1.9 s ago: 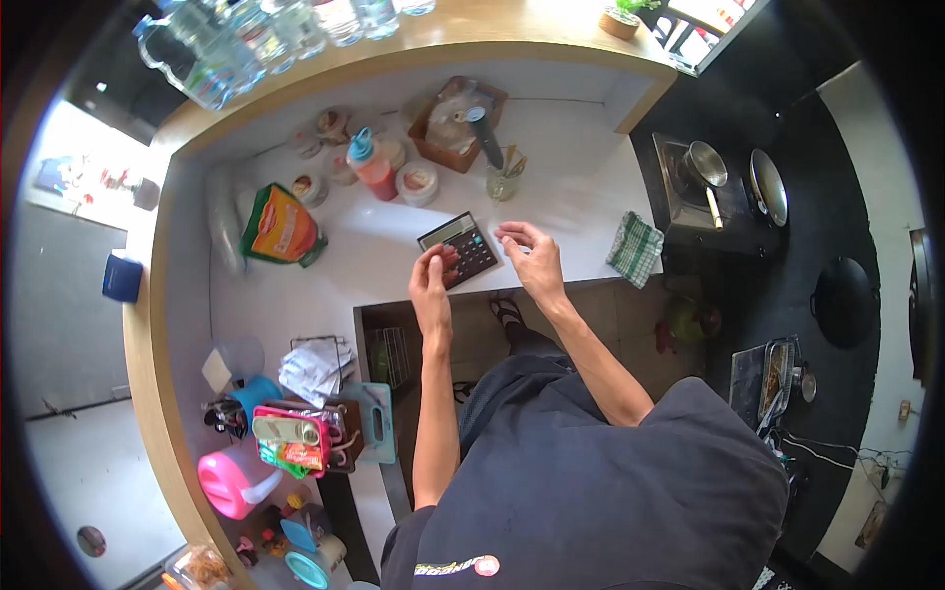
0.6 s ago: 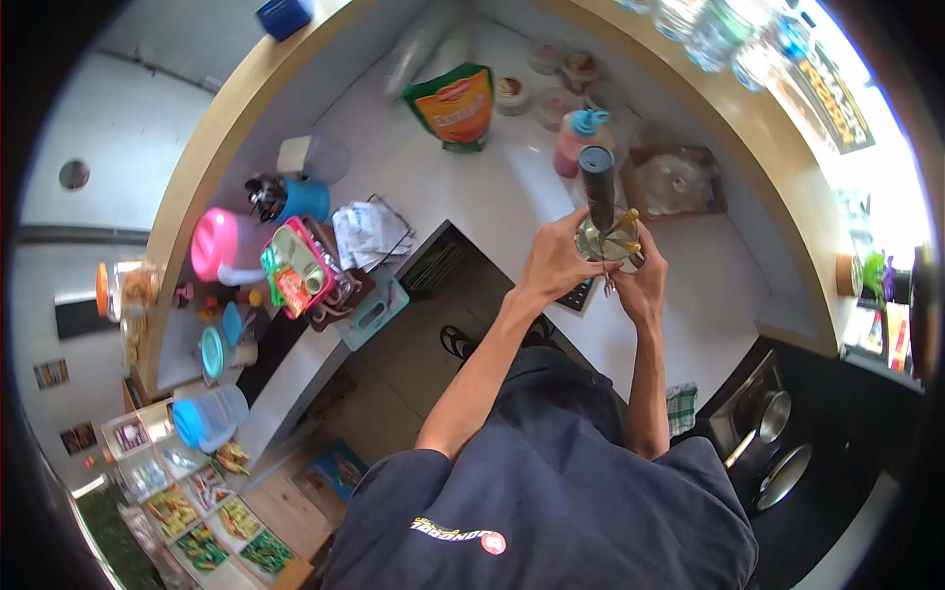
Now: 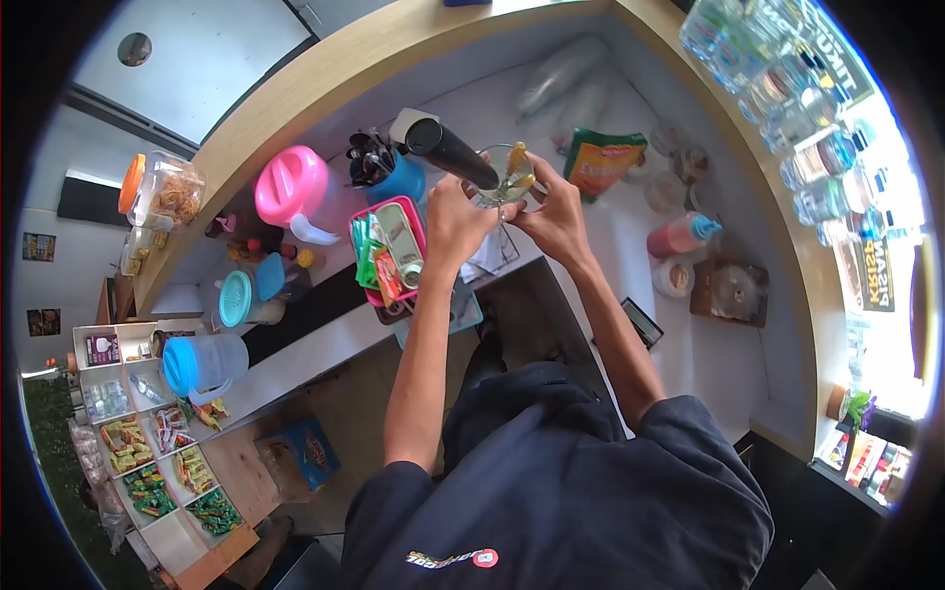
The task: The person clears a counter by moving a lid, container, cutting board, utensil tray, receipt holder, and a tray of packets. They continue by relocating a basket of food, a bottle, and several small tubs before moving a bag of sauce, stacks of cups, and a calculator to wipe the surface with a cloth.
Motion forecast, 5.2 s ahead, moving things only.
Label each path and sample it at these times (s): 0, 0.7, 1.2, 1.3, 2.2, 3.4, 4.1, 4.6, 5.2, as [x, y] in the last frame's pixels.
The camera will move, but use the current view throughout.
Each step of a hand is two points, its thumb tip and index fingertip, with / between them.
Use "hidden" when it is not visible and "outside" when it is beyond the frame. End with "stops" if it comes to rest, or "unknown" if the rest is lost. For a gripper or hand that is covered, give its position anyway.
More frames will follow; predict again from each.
glass jar with dark cylinder and utensils: [501, 177] [447, 168] [449, 176] [449, 177] stops
orange basket with plastic bags: [729, 289] [729, 289] [729, 289] [729, 289] [729, 289] [732, 309] [743, 335] [659, 318] [287, 347]
left hand: [521, 208]/[485, 161] [462, 181]/[446, 169] [467, 190]/[447, 180] [467, 188]/[447, 179] [595, 278]/[604, 274] [719, 289]/[712, 279] [721, 333]/[723, 328] [598, 383]/[603, 338] [279, 407]/[272, 388]
right hand: [499, 208]/[514, 152] [451, 189]/[454, 149] [454, 197]/[453, 160] [455, 197]/[453, 159] [623, 220]/[631, 208] [722, 340]/[730, 335] [739, 378]/[749, 366] [686, 384]/[702, 349] [338, 372]/[324, 335]

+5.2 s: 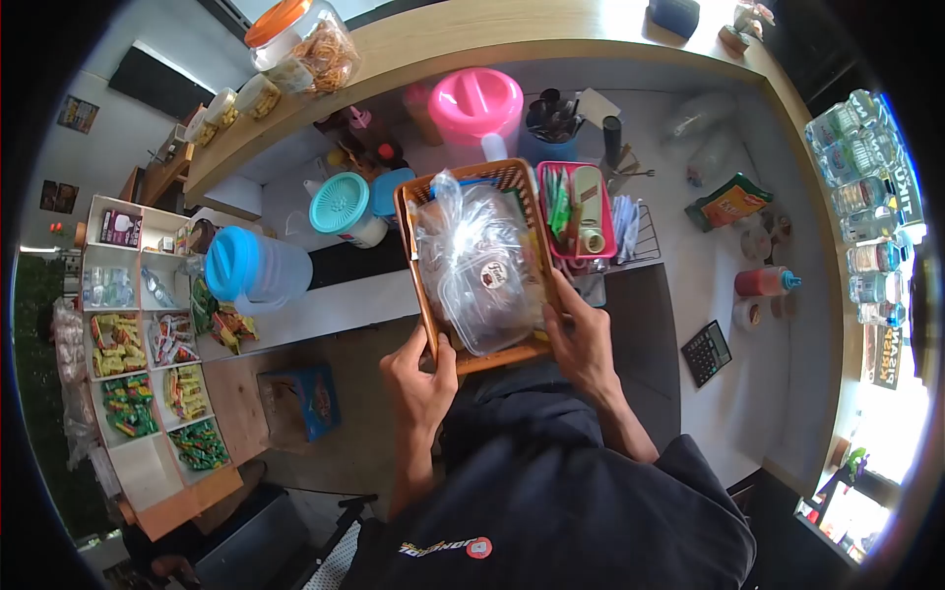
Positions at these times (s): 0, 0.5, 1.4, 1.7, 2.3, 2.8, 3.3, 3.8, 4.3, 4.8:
orange basket with plastic bags: [480, 265] [466, 247] [477, 242] stops
red sauce squeeze bottle with blue cap: [765, 282] [765, 282] [765, 282] [765, 282] [765, 282] [765, 282] [769, 278] [755, 260] [750, 263] [744, 225]
left hand: [442, 336]/[436, 310] [438, 287]/[440, 283] [468, 299]/[452, 270] [470, 295]/[455, 269] [471, 332]/[468, 328] [683, 336]/[680, 333] [777, 305]/[777, 270] [765, 284]/[763, 258] [766, 284]/[760, 254] [749, 266]/[740, 203]
right hand: [547, 309]/[552, 264] [504, 276]/[508, 251] [518, 291]/[524, 294] [521, 282]/[519, 288] [577, 316]/[571, 319] [713, 364]/[709, 362] [739, 322]/[771, 327] [745, 315]/[773, 321] [736, 283]/[762, 272] [722, 253]/[741, 226]

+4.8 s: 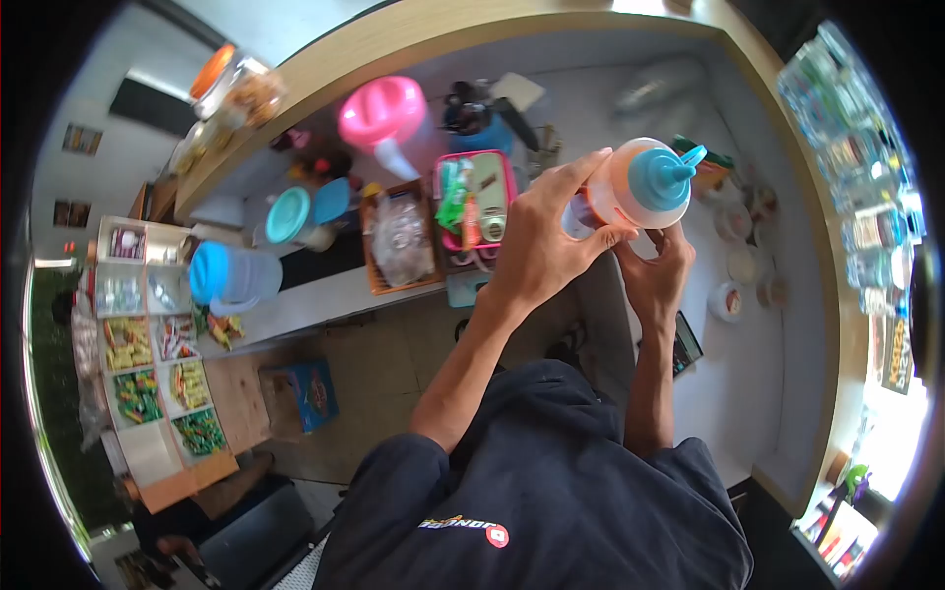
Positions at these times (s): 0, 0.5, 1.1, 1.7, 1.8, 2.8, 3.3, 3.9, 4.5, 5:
red sauce squeeze bottle with blue cap: [635, 187] [285, 206] [328, 226] [341, 227] stops
white tub with Toni's label: [727, 301] [727, 301] [727, 301] [727, 301] [727, 301] [727, 301] [730, 303] [738, 312] [748, 317] [718, 251]
clear tub of white powder: [743, 264] [743, 264] [743, 264] [743, 264] [743, 264] [743, 264] [745, 270] [737, 265] [729, 276] [654, 214]
left hand: [633, 238]/[604, 157] [287, 243]/[257, 209] [334, 241]/[319, 222] [345, 244]/[330, 221] [347, 247]/[328, 224] [686, 299]/[689, 282] [751, 290]/[761, 254] [744, 287]/[758, 247] [735, 303]/[745, 255] [685, 259]/[656, 176]
right hand: [613, 227]/[638, 190] [288, 249]/[286, 195] [331, 249]/[325, 211] [350, 245]/[345, 208] [349, 251]/[346, 212] [686, 312]/[715, 311] [720, 304]/[758, 311] [728, 310]/[763, 321] [737, 318]/[775, 324] [696, 269]/[758, 240]

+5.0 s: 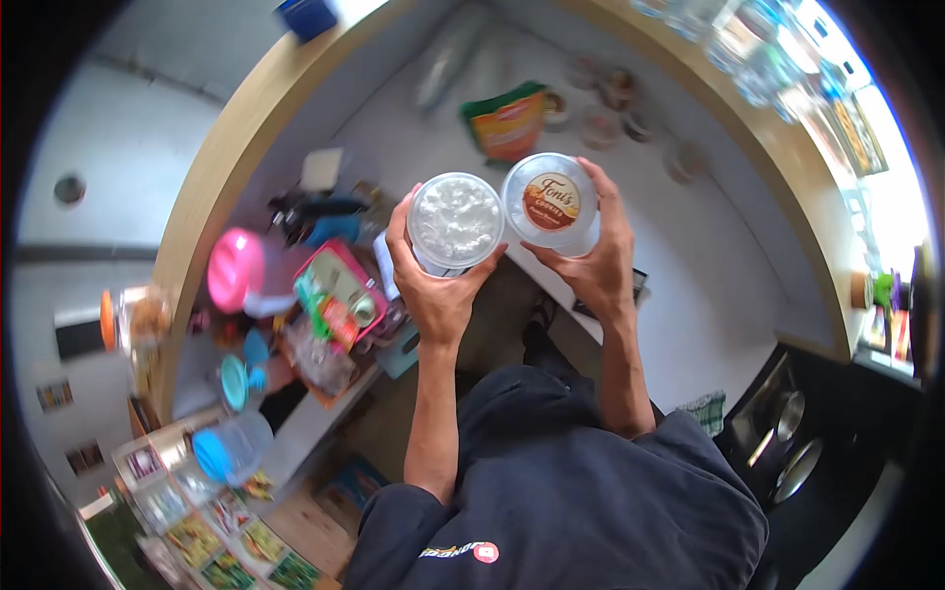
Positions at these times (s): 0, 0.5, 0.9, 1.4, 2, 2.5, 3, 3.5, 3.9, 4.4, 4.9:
white tub with Toni's label: [551, 202] [290, 392] [275, 417] [302, 404] [285, 393] stops
clear tub of white powder: [455, 221] [264, 432] [273, 437] [299, 421] [278, 411] stops
clear tub with pink spot: [598, 127] [598, 127] [598, 127] [598, 127] [598, 127] [598, 127] [598, 127] [598, 127] [598, 127] [600, 125] [614, 139]
clear tub with colorful sticks: [685, 161] [685, 161] [685, 161] [685, 161] [685, 161] [685, 161] [685, 161] [685, 161] [685, 161] [687, 163] [666, 167]
left hand: [507, 248]/[416, 197] [285, 444]/[230, 441] [286, 441]/[254, 441] [313, 427]/[282, 421] [293, 412]/[263, 415] [296, 411]/[266, 416] [301, 438]/[301, 427] [423, 378]/[432, 356] [596, 181]/[574, 155] [617, 145]/[587, 102] [629, 160]/[602, 115]
right hand: [531, 244]/[580, 162] [294, 427]/[262, 383] [284, 438]/[258, 410] [311, 421]/[289, 394] [293, 411]/[277, 382] [296, 410]/[278, 384] [293, 442]/[279, 433] [437, 365]/[446, 352] [650, 218]/[677, 210] [672, 167]/[711, 160] [651, 171]/[694, 162]

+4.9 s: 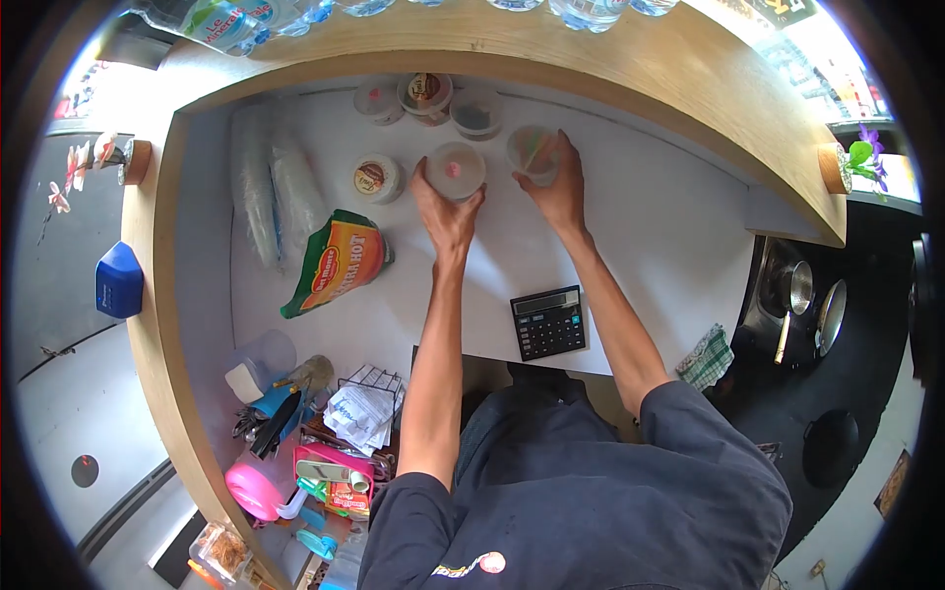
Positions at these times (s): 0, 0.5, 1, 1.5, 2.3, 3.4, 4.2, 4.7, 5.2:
clear tub with pink spot: [455, 171] [437, 257] [358, 520] [370, 589] [387, 550] stops
clear tub with colorful sticks: [533, 152] [510, 222] [403, 497] [372, 570] [384, 527] stops
left hand: [484, 189]/[422, 159] [480, 274]/[400, 248] [400, 518]/[325, 519] [387, 584]/outside [397, 543]/[379, 553] [408, 534]/[391, 545] [428, 488]/[419, 465] [417, 222]/[374, 198] [407, 174]/[349, 161]
right hand: [518, 176]/[561, 132] [495, 261]/[538, 194] [405, 512]/[410, 502] [387, 579]/[361, 578] [398, 541]/[373, 527] [399, 538]/[373, 526] [436, 464]/[434, 445] [476, 205]/[502, 169] [462, 139]/[499, 90]

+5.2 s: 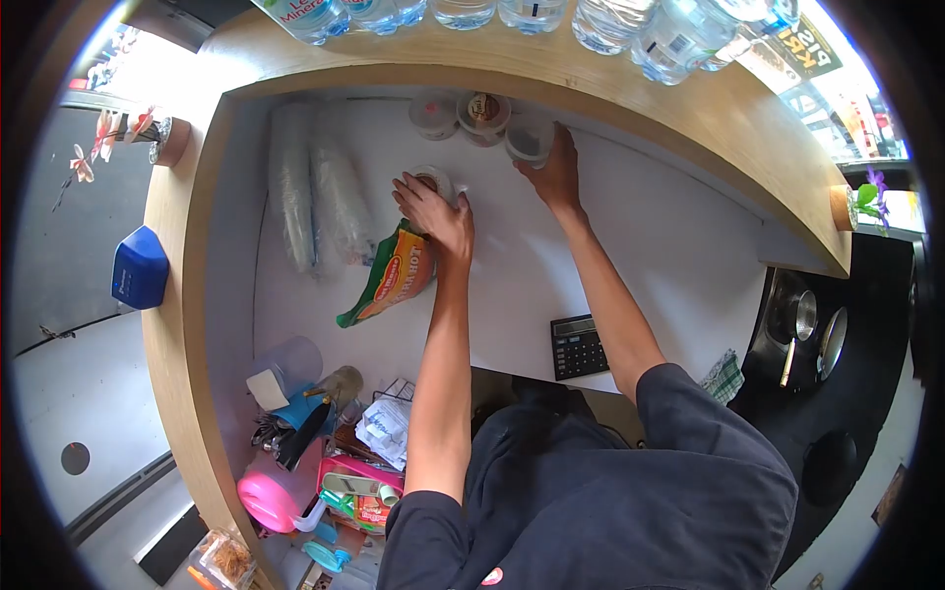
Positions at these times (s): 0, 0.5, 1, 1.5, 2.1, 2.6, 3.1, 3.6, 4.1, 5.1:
speckled tub with Toni's label: [428, 184] [465, 180] [487, 215] [441, 402] outside outside [360, 570] [360, 570] [360, 570] hidden
clear tub with dark contents: [529, 142] [526, 154] [543, 186] [509, 342] [367, 581] [365, 581] [356, 556] [357, 554] [357, 554] hidden
left hand: [461, 191]/[405, 172] [491, 198]/[437, 170] [518, 229]/[462, 203] [482, 409]/[400, 387] outside [382, 583]/outside [372, 562]/[356, 572] [390, 583]/[379, 586] [443, 578]/[437, 569] [457, 167]/[427, 152]
right hand: [516, 162]/[556, 119] [513, 174]/[552, 137] [530, 211]/[563, 165] [505, 380]/[529, 310] [387, 589]/[352, 582] [381, 587]/[353, 579] [371, 563]/[344, 552] [385, 568]/[362, 557] [428, 553]/[420, 550] [496, 176]/[535, 132]

